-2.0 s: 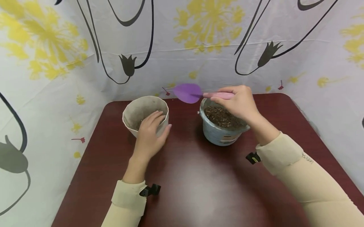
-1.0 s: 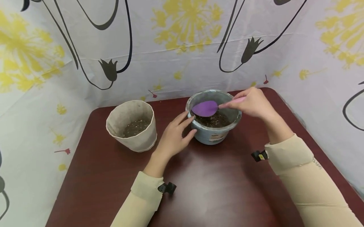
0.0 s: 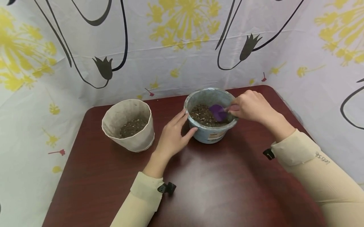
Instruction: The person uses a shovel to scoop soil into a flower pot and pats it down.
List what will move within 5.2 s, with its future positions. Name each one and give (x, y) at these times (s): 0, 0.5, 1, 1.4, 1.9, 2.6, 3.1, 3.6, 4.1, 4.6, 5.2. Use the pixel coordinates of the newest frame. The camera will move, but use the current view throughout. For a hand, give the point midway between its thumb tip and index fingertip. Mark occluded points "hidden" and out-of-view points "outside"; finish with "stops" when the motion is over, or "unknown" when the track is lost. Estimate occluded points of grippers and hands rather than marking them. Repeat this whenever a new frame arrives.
purple shovel with pink handle: (223, 112) (219, 114) (221, 111) (226, 110) (226, 109) (225, 106) (221, 103) (209, 100) (191, 100) (170, 101) (144, 104)
left hand: (195, 121) (195, 121) (195, 122) (194, 120) (196, 120) (196, 120) (182, 118) (165, 118) (152, 121) (133, 125) (121, 131)
right hand: (233, 110) (228, 112) (233, 110) (240, 109) (240, 107) (239, 104) (234, 101) (222, 96) (206, 96) (183, 98) (156, 104)

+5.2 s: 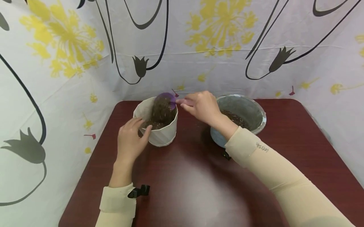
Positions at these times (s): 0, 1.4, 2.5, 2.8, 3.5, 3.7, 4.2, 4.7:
purple shovel with pink handle: (175, 102) (208, 97) (245, 114) (244, 119) (247, 113) (251, 113) (249, 121) (244, 121)
left hand: (151, 124) (169, 120) (219, 122) (220, 124) stops
right hand: (186, 103) (223, 98) (257, 114) (255, 118) (261, 114) (266, 116) (263, 123) (254, 123)

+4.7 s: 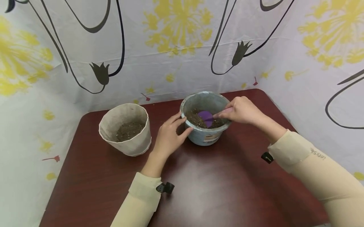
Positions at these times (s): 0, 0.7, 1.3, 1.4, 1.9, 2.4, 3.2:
purple shovel with pink handle: (213, 117) (215, 117) (221, 112) (221, 112) (221, 112) (221, 109) (215, 106)
left hand: (192, 123) (193, 124) (192, 123) (192, 123) (192, 123) (189, 124) (168, 121)
right hand: (222, 117) (224, 114) (233, 112) (234, 112) (234, 111) (233, 109) (228, 104)

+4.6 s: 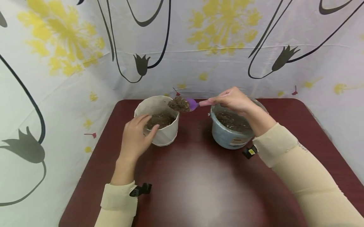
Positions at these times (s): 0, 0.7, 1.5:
purple shovel with pink handle: (197, 104) (173, 102) (213, 97)
left hand: (158, 121) (151, 127) (162, 123)
right hand: (210, 103) (191, 108) (228, 98)

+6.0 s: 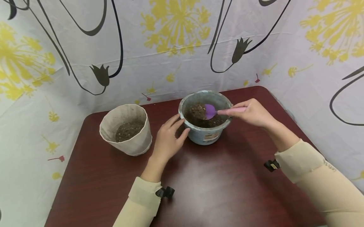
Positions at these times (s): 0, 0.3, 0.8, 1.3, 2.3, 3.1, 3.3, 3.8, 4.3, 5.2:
purple shovel with pink handle: (216, 112) (218, 112) (218, 109) (213, 103) (180, 103) (145, 110) (141, 108) (157, 100) (189, 96) (208, 113)
left hand: (191, 124) (190, 124) (182, 122) (164, 121) (140, 128) (120, 138) (119, 139) (125, 134) (146, 127) (188, 120)
right hand: (227, 111) (229, 111) (230, 107) (224, 101) (191, 101) (158, 111) (159, 111) (172, 102) (206, 97) (222, 112)

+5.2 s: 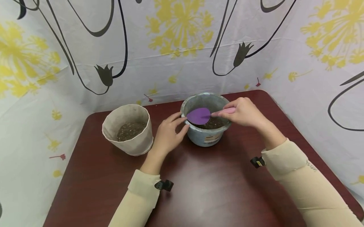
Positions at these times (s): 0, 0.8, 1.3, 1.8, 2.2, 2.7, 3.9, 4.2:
purple shovel with pink handle: (210, 115) (221, 111) (218, 114) (214, 117) (212, 118) (216, 117) (223, 111) (221, 108)
left hand: (190, 121) (192, 122) (194, 124) (194, 124) (193, 124) (192, 123) (188, 122) (177, 121)
right hand: (224, 114) (231, 109) (230, 113) (224, 115) (222, 115) (230, 115) (235, 109) (233, 107)

